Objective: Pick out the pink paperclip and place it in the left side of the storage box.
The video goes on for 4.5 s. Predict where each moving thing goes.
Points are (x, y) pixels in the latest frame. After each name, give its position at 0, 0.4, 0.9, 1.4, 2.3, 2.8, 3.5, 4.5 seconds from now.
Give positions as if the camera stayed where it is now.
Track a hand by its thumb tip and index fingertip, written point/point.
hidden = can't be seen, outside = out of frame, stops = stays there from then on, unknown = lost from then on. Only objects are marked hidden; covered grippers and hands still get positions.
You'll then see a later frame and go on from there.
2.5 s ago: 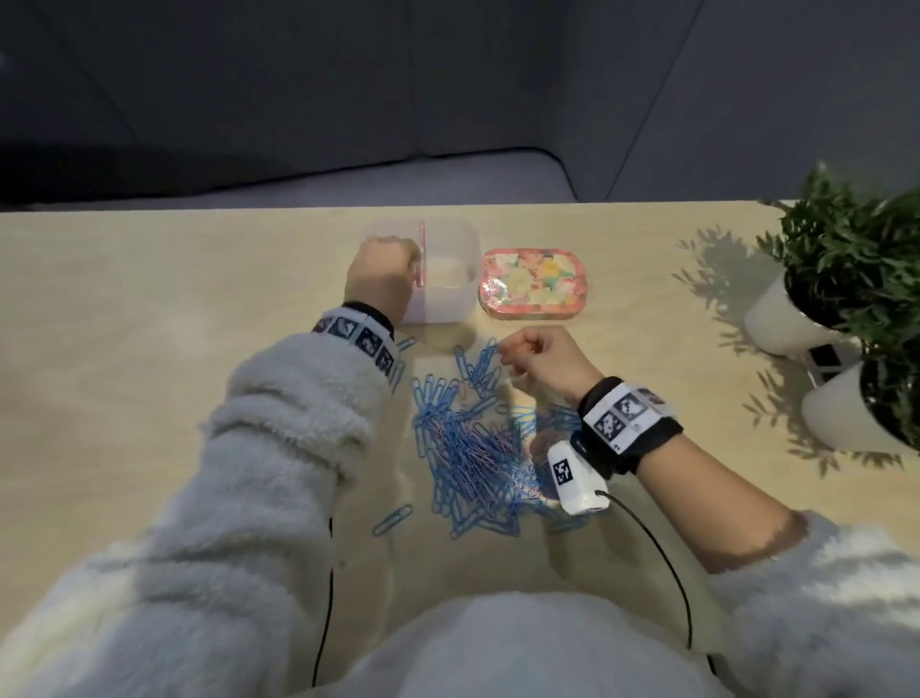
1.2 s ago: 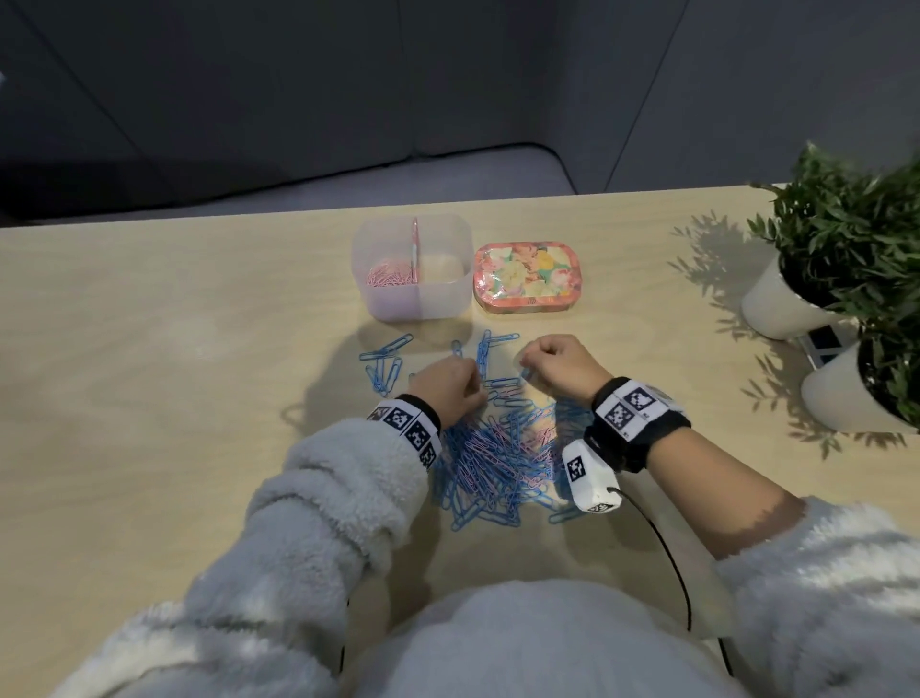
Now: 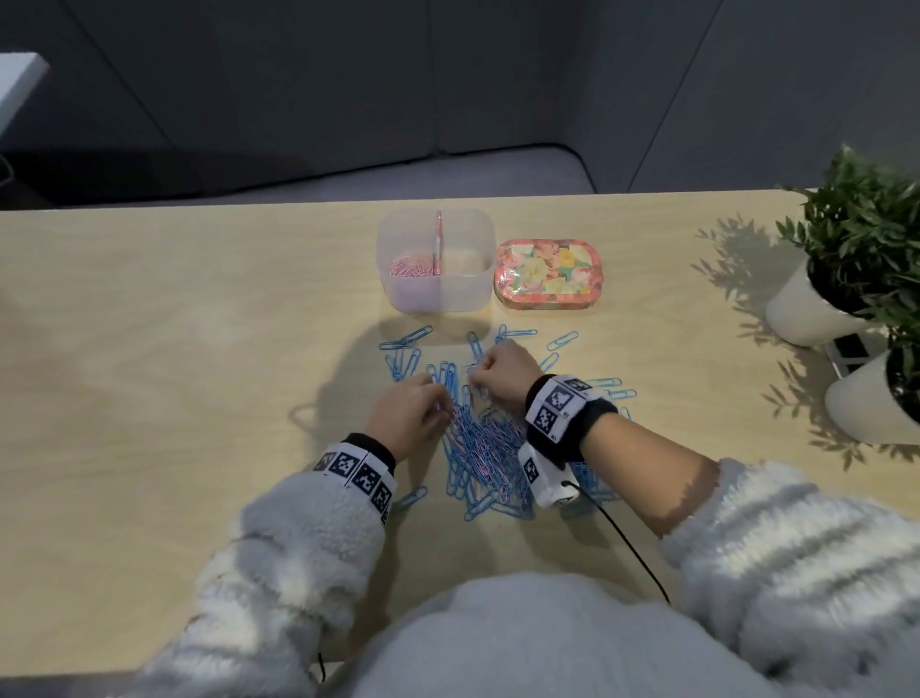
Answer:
pink paperclip: hidden (448, 410) (430, 377) hidden hidden hidden hidden hidden
left hand: (447, 412)/(447, 410) (453, 407)/(447, 402) (422, 372)/(438, 377) (452, 401)/(441, 408) (429, 406)/(423, 410) (449, 387)/(441, 385) (431, 410)/(425, 413) (412, 241)/(411, 237)
right hand: (478, 381)/(485, 390) (482, 390)/(483, 382) (496, 384)/(490, 385) (481, 386)/(492, 389) (459, 403)/(456, 399) (462, 387)/(469, 393) (480, 416)/(473, 414) (465, 292)/(475, 302)

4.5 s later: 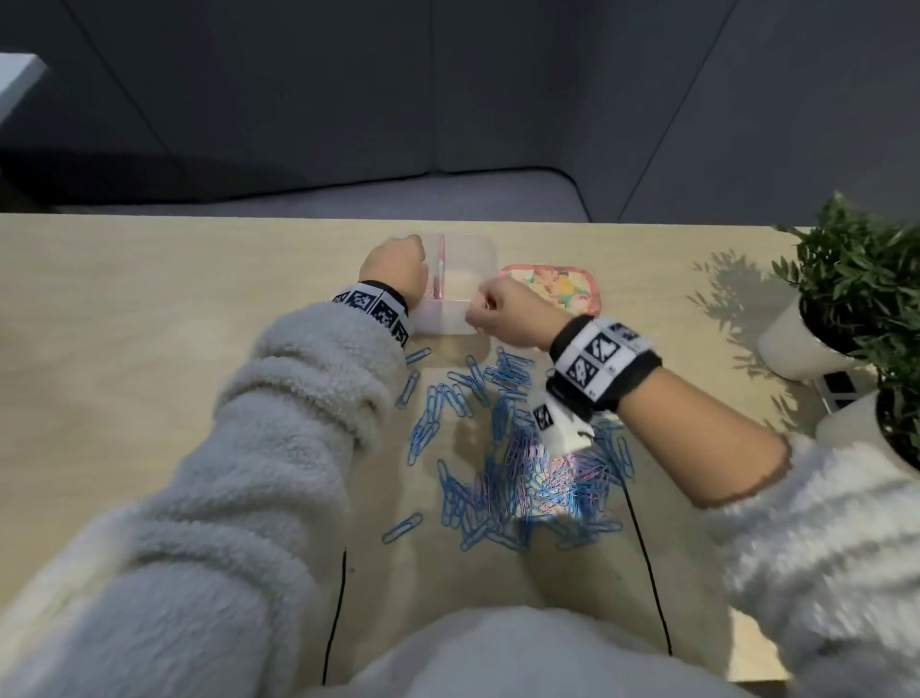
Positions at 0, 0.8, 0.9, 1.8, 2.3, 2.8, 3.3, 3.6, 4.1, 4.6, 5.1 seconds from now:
left hand: (415, 264)/(414, 259) (445, 476)/(439, 470) (459, 493)/(451, 478) (444, 481)/(441, 478) (428, 467)/(428, 458) (448, 474)/(451, 466) (470, 507)/(476, 507) (466, 502)/(462, 499) (505, 475)/(483, 495) (461, 497)/(448, 496) (462, 490)/(458, 485)
right hand: (469, 318)/(478, 329) (462, 311)/(442, 313) (480, 397)/(466, 401) (482, 486)/(473, 483) (509, 445)/(499, 448) (500, 462)/(492, 461) (504, 460)/(503, 464) (564, 452)/(566, 454) (521, 484)/(563, 498) (573, 455)/(569, 456) (514, 459)/(514, 459)

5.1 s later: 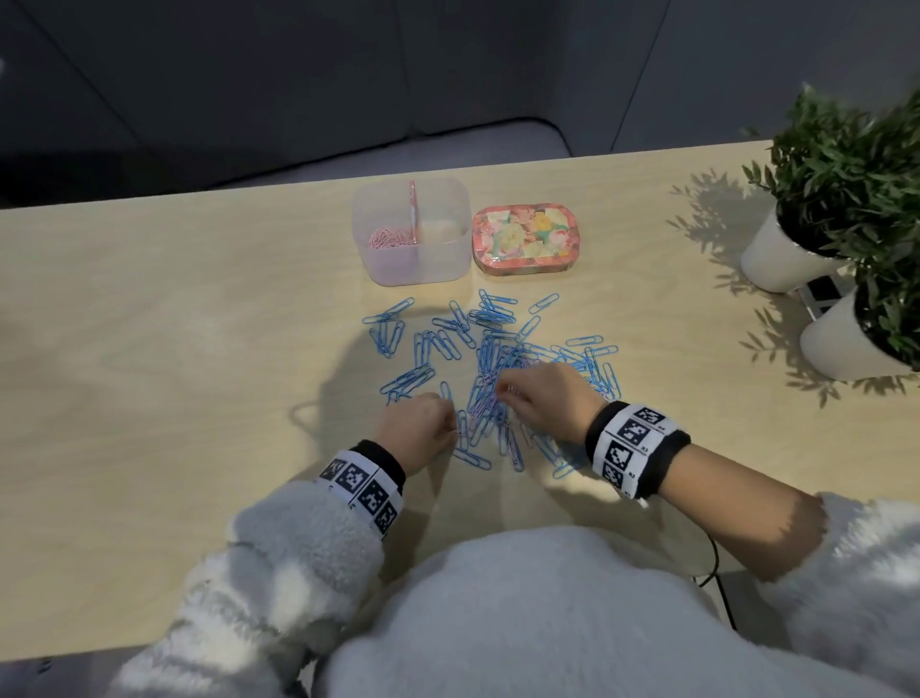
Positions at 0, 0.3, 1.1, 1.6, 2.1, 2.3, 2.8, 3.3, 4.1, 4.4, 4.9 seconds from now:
left hand: (454, 426)/(451, 423) (453, 408)/(448, 418) (466, 417)/(460, 417) (420, 339)/(415, 345) (398, 226)/(398, 227) (365, 226)/(381, 208) (442, 365)/(453, 363) (453, 378)/(451, 369) (446, 370)/(455, 371) (470, 383)/(471, 382) (479, 378)/(477, 384)
right hand: (501, 391)/(502, 393) (542, 386)/(532, 381) (505, 445)/(524, 443) (529, 389)/(540, 392) (469, 248)/(474, 250) (407, 211)/(408, 210) (399, 230)/(358, 210) (541, 378)/(521, 384) (509, 346)/(508, 353) (567, 347)/(548, 352) (537, 362)/(530, 363)

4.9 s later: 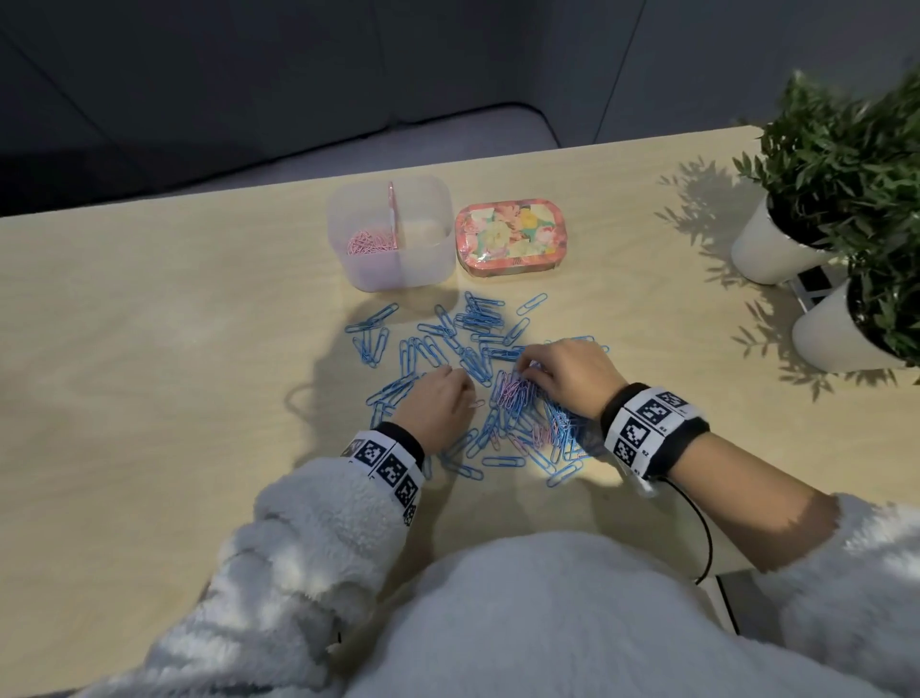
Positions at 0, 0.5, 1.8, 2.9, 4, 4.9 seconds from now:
pink paperclip: (473, 403) (460, 373) hidden hidden hidden hidden
small bunch of pink paperclips: hidden hidden hidden (573, 371) (589, 395) (596, 376)
left hand: (468, 386)/(466, 391) (467, 377)/(470, 374) (507, 378)/(505, 374) (489, 411)/(487, 423) (477, 424)/(475, 422) (470, 377)/(467, 380)
right hand: (527, 367)/(519, 368) (505, 389)/(505, 385) (539, 385)/(544, 384) (578, 356)/(575, 359) (575, 386)/(575, 383) (590, 365)/(574, 363)

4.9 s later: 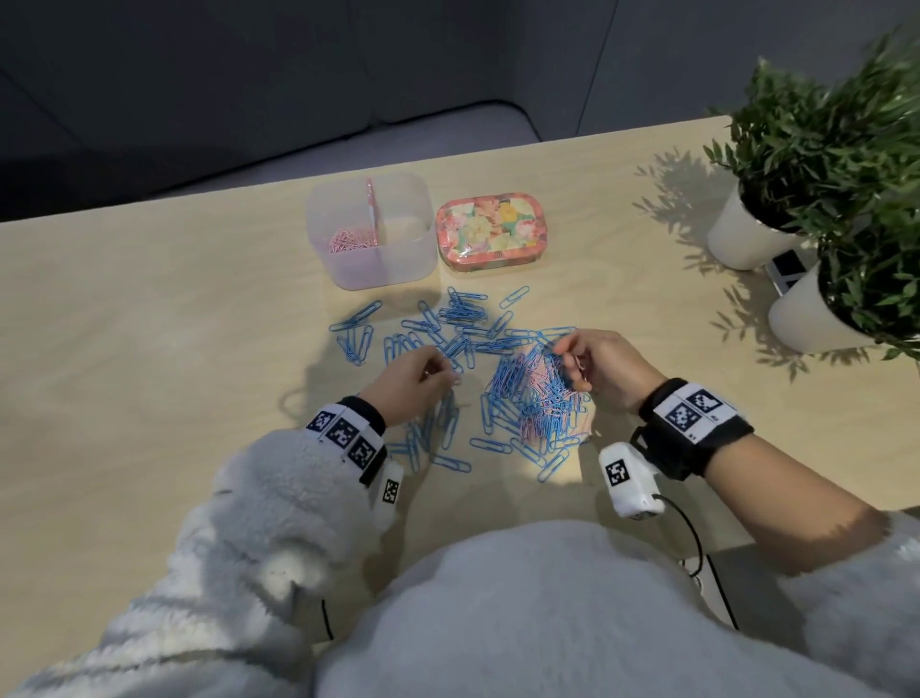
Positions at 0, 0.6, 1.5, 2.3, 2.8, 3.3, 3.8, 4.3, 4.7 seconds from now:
small bunch of pink paperclips: (579, 366) hidden hidden (499, 276) (338, 212) hidden hidden hidden hidden
left hand: (455, 370)/(452, 374) (482, 359)/(479, 373) (472, 372)/(466, 374) (342, 213)/(340, 205) (347, 312)/(363, 314) (448, 375)/(458, 376) (462, 387)/(464, 378) (498, 365)/(497, 358) (486, 358)/(489, 348)
right hand: (573, 354)/(557, 353) (546, 355)/(555, 363) (544, 374)/(547, 369) (479, 268)/(471, 275) (331, 201)/(318, 200) (470, 247)/(450, 248) (516, 380)/(510, 376) (565, 334)/(547, 334) (537, 355)/(536, 359)

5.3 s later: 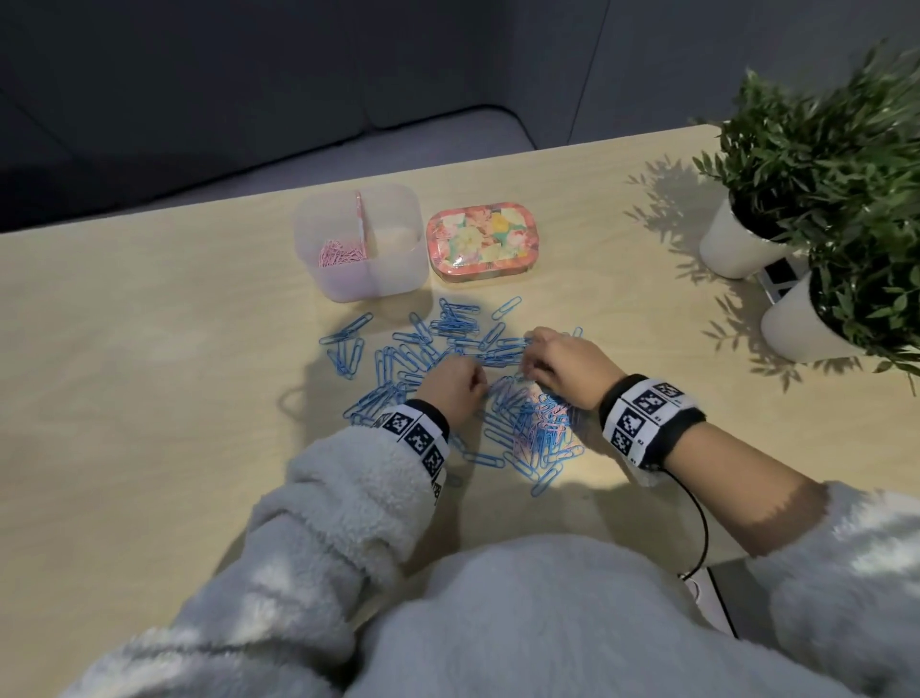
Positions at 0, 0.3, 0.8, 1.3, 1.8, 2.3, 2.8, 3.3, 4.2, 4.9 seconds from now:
blue paperclip: hidden hidden hidden hidden (540, 349) (581, 334) stops
left hand: (482, 380)/(479, 383) (475, 355)/(480, 351) (503, 362)/(509, 371) (490, 359)/(485, 364) (517, 371)/(497, 376) (496, 386)/(498, 376) (484, 364)/(495, 356) (512, 359)/(512, 358) (499, 385)/(500, 386) (485, 346)/(482, 363)
right hand: (528, 374)/(528, 377) (564, 342)/(553, 342) (567, 345)/(582, 351) (573, 341)/(557, 341) (545, 342)/(546, 350) (546, 381)/(569, 387) (589, 346)/(611, 369) (555, 376)/(561, 377) (567, 347)/(578, 369) (552, 384)/(545, 383)

